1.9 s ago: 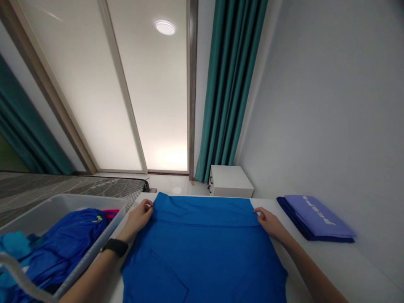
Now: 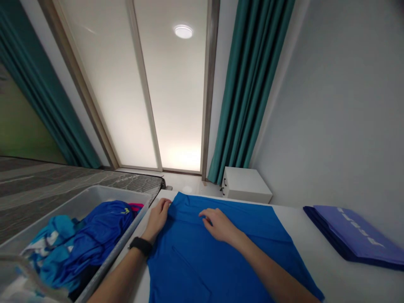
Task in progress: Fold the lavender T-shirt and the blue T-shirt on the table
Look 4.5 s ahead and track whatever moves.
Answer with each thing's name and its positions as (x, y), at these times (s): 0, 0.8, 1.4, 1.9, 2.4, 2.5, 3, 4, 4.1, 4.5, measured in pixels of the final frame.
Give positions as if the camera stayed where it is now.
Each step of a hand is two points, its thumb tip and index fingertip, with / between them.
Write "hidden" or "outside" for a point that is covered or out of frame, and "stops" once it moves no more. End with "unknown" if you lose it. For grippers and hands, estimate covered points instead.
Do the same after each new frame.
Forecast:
blue T-shirt: (221, 257) (220, 247) (224, 247) stops
left hand: (168, 202)/(171, 204) (168, 203)/(171, 206) (177, 196)/(179, 194) (176, 195)/(177, 197) stops
right hand: (205, 219)/(199, 218) (187, 196)/(187, 200) (188, 195)/(186, 195) (174, 215)/(171, 215) (174, 221)/(174, 218) (175, 218)/(175, 219) (176, 217)/(176, 218) (172, 224)/(170, 212) (170, 229)/(169, 214) (173, 225)/(172, 223)

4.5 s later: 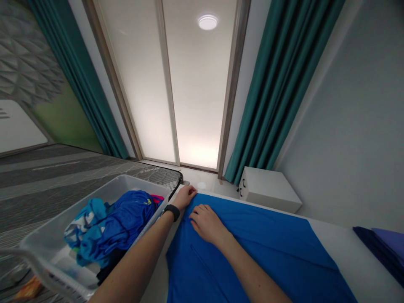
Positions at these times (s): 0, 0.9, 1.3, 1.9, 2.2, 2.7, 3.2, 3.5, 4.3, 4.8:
blue T-shirt: (249, 257) (245, 260) (243, 266) (245, 269) (244, 269) (245, 270) (246, 271) (244, 269) stops
left hand: (196, 192)/(196, 193) (196, 191)/(196, 193) (195, 192)/(196, 192) (199, 193)/(198, 192) (198, 192)/(198, 192) (198, 192)/(198, 192) (198, 191)/(198, 192) (197, 191)/(198, 192) (214, 194)/(214, 188) (222, 211)/(220, 198)
right hand: (192, 223)/(190, 220) (204, 208)/(202, 204) (229, 221)/(228, 206) (324, 247)/(315, 236) (324, 251)/(319, 243) (330, 252)/(319, 237) (327, 249)/(320, 236) (294, 229)/(290, 216) (285, 229)/(287, 215) (285, 229)/(287, 215)

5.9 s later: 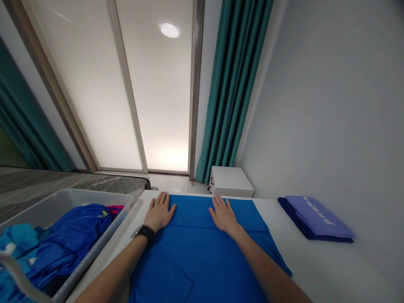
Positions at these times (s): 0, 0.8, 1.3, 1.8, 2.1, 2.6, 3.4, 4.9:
left hand: (174, 205)/(168, 194) (172, 205)/(166, 194) (167, 204)/(166, 194) (161, 197)/(164, 194) (162, 195)/(164, 195) (164, 196)/(165, 193) (164, 196)/(164, 194) (166, 189)/(166, 189)
right hand: (211, 208)/(214, 197) (243, 211)/(246, 201) (244, 212)/(247, 202) unknown

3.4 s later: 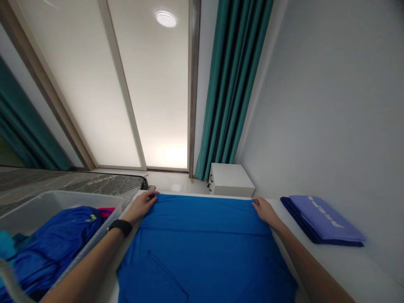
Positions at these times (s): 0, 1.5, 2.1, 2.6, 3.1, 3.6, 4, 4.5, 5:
blue T-shirt: (206, 254) (206, 248) (208, 261) (209, 289) (209, 292) (207, 277) (210, 288) (209, 284) (209, 283)
left hand: (158, 197)/(159, 195) (161, 189)/(161, 189) (153, 190)/(154, 189) (139, 208)/(141, 205) (122, 262)/(125, 261) unknown
right hand: (254, 202)/(251, 200) (255, 196)/(254, 198) (267, 202)/(265, 202) (285, 225)/(284, 224) (295, 265)/(287, 265) (276, 234)/(270, 226) (270, 232)/(264, 223) (270, 227)/(263, 222) (268, 223)/(262, 217)

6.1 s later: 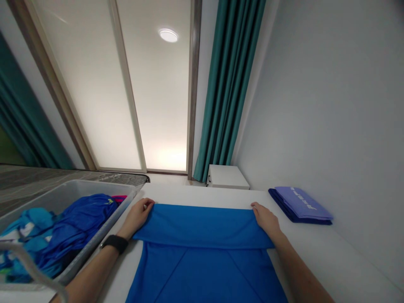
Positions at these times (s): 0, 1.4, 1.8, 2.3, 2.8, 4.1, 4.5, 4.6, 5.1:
blue T-shirt: (205, 254) (207, 253) (212, 243) (216, 242) (215, 240) (212, 236) stops
left hand: (154, 204)/(154, 205) (178, 227)/(178, 210) (186, 212)/(184, 199) (164, 212)/(166, 200) (149, 206)/(152, 212) (161, 192)/(163, 193) stops
right hand: (254, 208)/(251, 207) (229, 222)/(232, 209) (232, 209)/(233, 199) (230, 207)/(232, 198) (167, 219)/(166, 214) (171, 196)/(172, 197) (167, 204)/(166, 201) (164, 209)/(162, 205) (163, 212)/(162, 205)

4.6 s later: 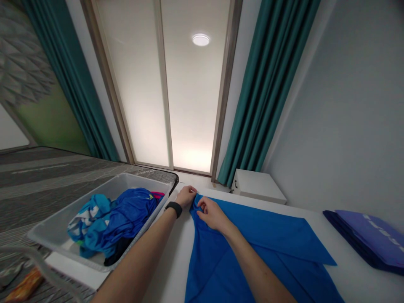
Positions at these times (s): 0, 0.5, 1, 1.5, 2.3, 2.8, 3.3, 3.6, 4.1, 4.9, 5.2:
left hand: (196, 194)/(196, 193) (194, 193)/(196, 194) (195, 192)/(196, 195) (196, 193)/(197, 194) (210, 203)/(209, 195) (209, 211)/(207, 199) (208, 210)/(207, 199) (222, 220)/(221, 206) (226, 231)/(227, 215) (292, 241)/(292, 228) (328, 254)/(327, 249)
right hand: (199, 213)/(198, 208) (198, 215)/(196, 207) (192, 221)/(192, 207) (195, 216)/(195, 205) (229, 217)/(230, 205) (231, 216)/(233, 204) (255, 218)/(258, 208) unknown

